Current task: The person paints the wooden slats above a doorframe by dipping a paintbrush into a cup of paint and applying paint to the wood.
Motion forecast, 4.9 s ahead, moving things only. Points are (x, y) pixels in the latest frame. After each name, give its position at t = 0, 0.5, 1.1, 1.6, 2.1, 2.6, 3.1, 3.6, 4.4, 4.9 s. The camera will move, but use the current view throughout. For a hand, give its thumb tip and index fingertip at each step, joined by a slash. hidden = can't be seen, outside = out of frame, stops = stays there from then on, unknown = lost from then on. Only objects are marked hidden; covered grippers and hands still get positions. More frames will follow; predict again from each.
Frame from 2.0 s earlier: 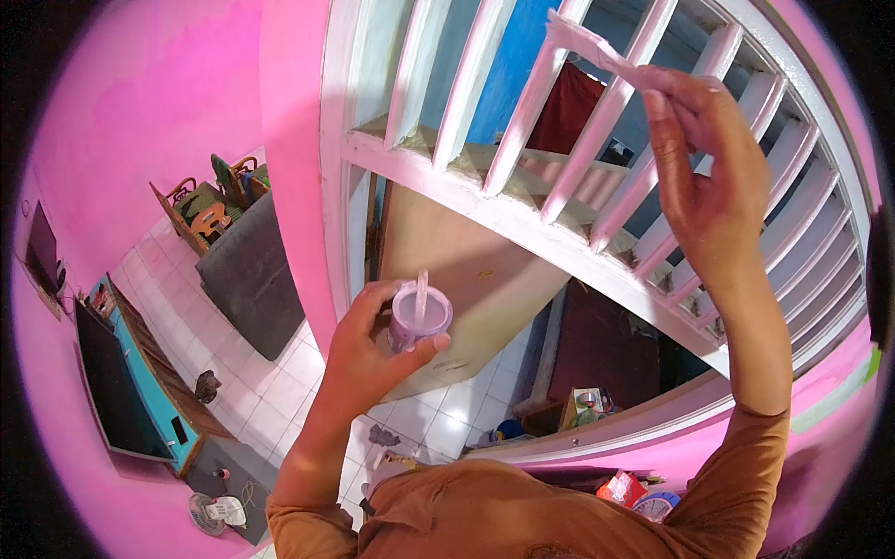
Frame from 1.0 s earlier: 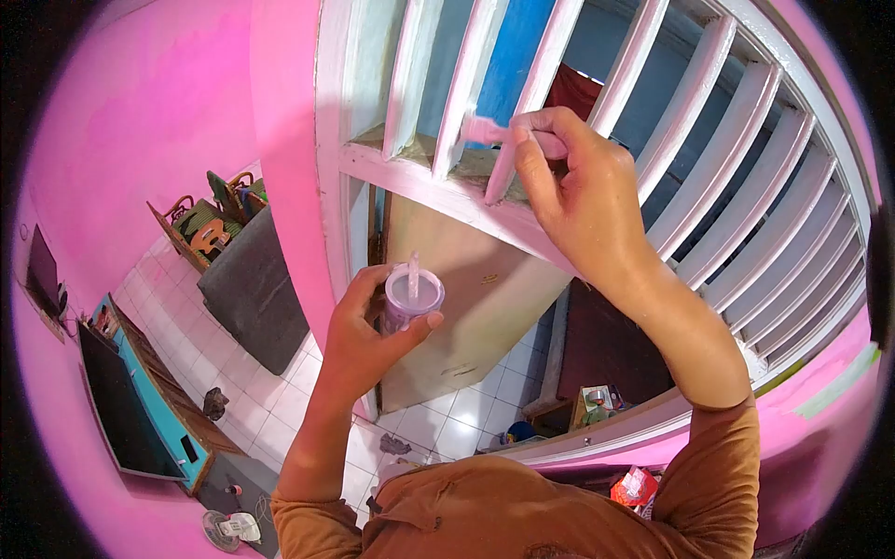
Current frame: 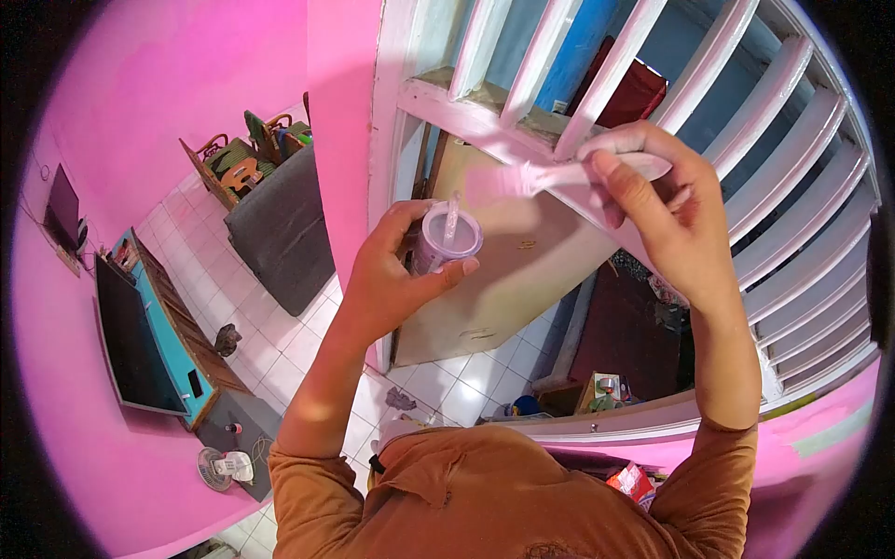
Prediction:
paint-covered paintbrush: (562, 175) (522, 225) (540, 173) (526, 73) outside outside outside outside outside (439, 18)
small plastic paint cup with stir stick: (446, 239) (459, 249) (444, 222) (411, 90) (400, 58) (320, 148) (300, 200) (298, 213) (297, 220) (293, 226)
left hand: (470, 269)/(440, 209) (483, 283)/(456, 219) (463, 252)/(441, 192) (449, 106)/(410, 75) (432, 58)/(402, 44) (344, 148)/(314, 124) (323, 206)/(297, 176) (320, 218)/(295, 188) (322, 230)/(293, 195) (318, 234)/(291, 200)
right hand: (599, 162)/(588, 159) (545, 216)/(539, 211) (581, 148)/(567, 154) (582, 59)/(557, 67) outside outside outside outside outside (435, 18)/(458, 16)

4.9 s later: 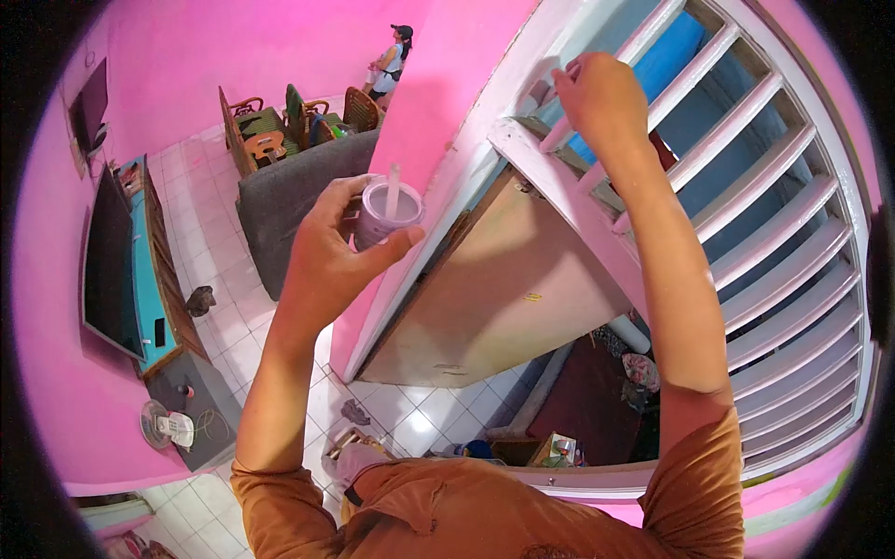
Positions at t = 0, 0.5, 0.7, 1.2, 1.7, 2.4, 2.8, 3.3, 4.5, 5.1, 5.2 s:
paint-covered paintbrush: (562, 77) (554, 85) (562, 85) (561, 86) outside (606, 42) (629, 10) (731, 16) (848, 367) (752, 440) (754, 463)
small plastic paint cup with stir stick: (387, 214) (385, 221) (387, 223) (392, 240) (389, 266) (390, 287) (404, 298) (424, 309) (567, 402) (572, 425) (581, 436)
left hand: (418, 231)/(388, 188) (415, 240)/(387, 193) (414, 241)/(386, 196) (421, 261)/(390, 213) (416, 290)/(384, 234) (418, 312)/(386, 256) (428, 319)/(399, 264) (444, 333)/(421, 277) (568, 426)/(576, 374) (570, 452)/(578, 405) (577, 461)/(587, 418)
right hand: (561, 76)/(576, 82) (556, 76)/(573, 87) (564, 72)/(575, 87) (562, 75)/(569, 96) outside/(667, 8) (623, 37)/(623, 45) (651, 13)/(651, 13) (757, 4)/(756, 8) (850, 409)/(855, 390) (755, 465)/(759, 449) (754, 490)/(759, 477)

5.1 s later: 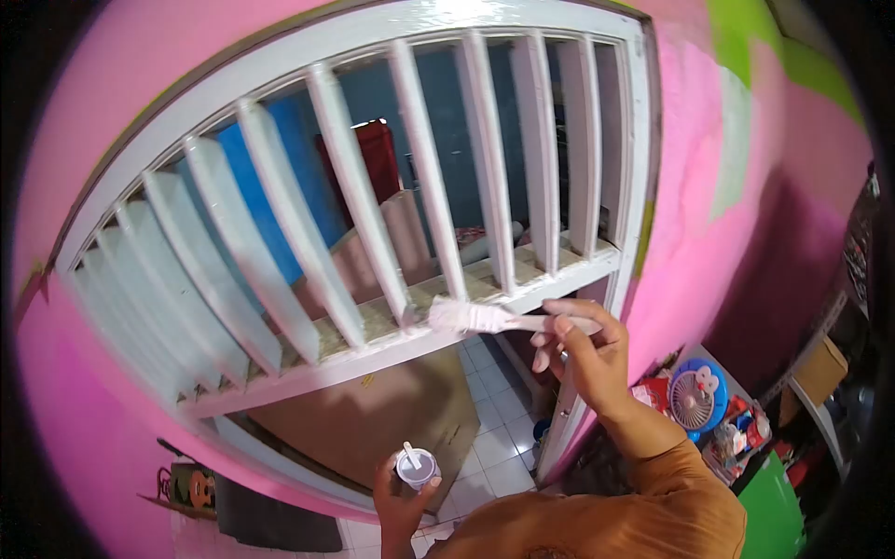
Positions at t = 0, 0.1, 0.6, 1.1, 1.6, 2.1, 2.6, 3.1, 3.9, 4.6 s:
paint-covered paintbrush: (515, 321) (573, 302) (701, 170) (673, 195) (649, 167) (650, 108) (640, 78) (626, 112) (643, 169) (632, 211)
small plastic paint cup with stir stick: (415, 471) (437, 462) (470, 443) (475, 438) (480, 432) (478, 434) (483, 436) (485, 437) stops
left hand: (439, 484)/(404, 456) (460, 474)/(426, 447) (490, 459)/(462, 429) (492, 452)/(467, 421) (497, 450)/(473, 416) (496, 450)/(473, 418) (500, 451)/(478, 419) (504, 452)/(479, 420) stops
right hand: (561, 322)/(545, 303) (619, 310)/(607, 289) (726, 193)/(721, 180) (687, 209)/(690, 198) (649, 175)/(654, 171) (650, 126)/(656, 119) (650, 94)/(657, 97) (636, 108)/(637, 105) (650, 184)/(654, 181) (641, 225)/(643, 217)

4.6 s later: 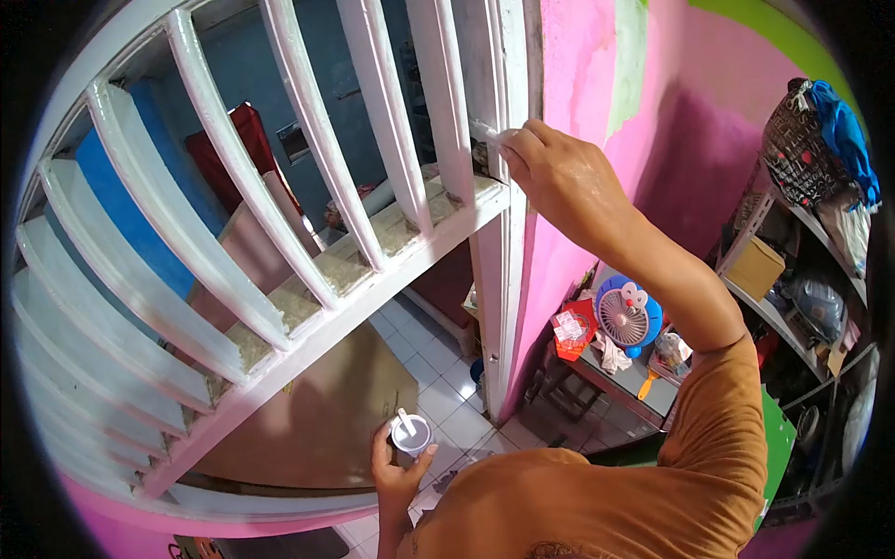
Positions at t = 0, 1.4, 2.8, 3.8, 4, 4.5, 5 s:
paint-covered paintbrush: (498, 138) (553, 162) (555, 307) (556, 247) (575, 211) (510, 345) (427, 386)
small plastic paint cup with stir stick: (410, 436) (407, 438) (434, 421) (435, 419) (435, 419) (423, 424) (391, 469)
left hand: (435, 449)/(397, 421) (431, 451)/(395, 422) (453, 430)/(414, 404) (454, 430)/(419, 401) (453, 431)/(416, 401) (444, 432)/(405, 411) (413, 469)/(371, 462)
right hand: (513, 153)/(514, 143) (579, 179)/(575, 159) (575, 312)/(573, 307) (562, 256)/(566, 245) (585, 231)/(594, 217) (534, 339)/(528, 332) (444, 377)/(439, 373)

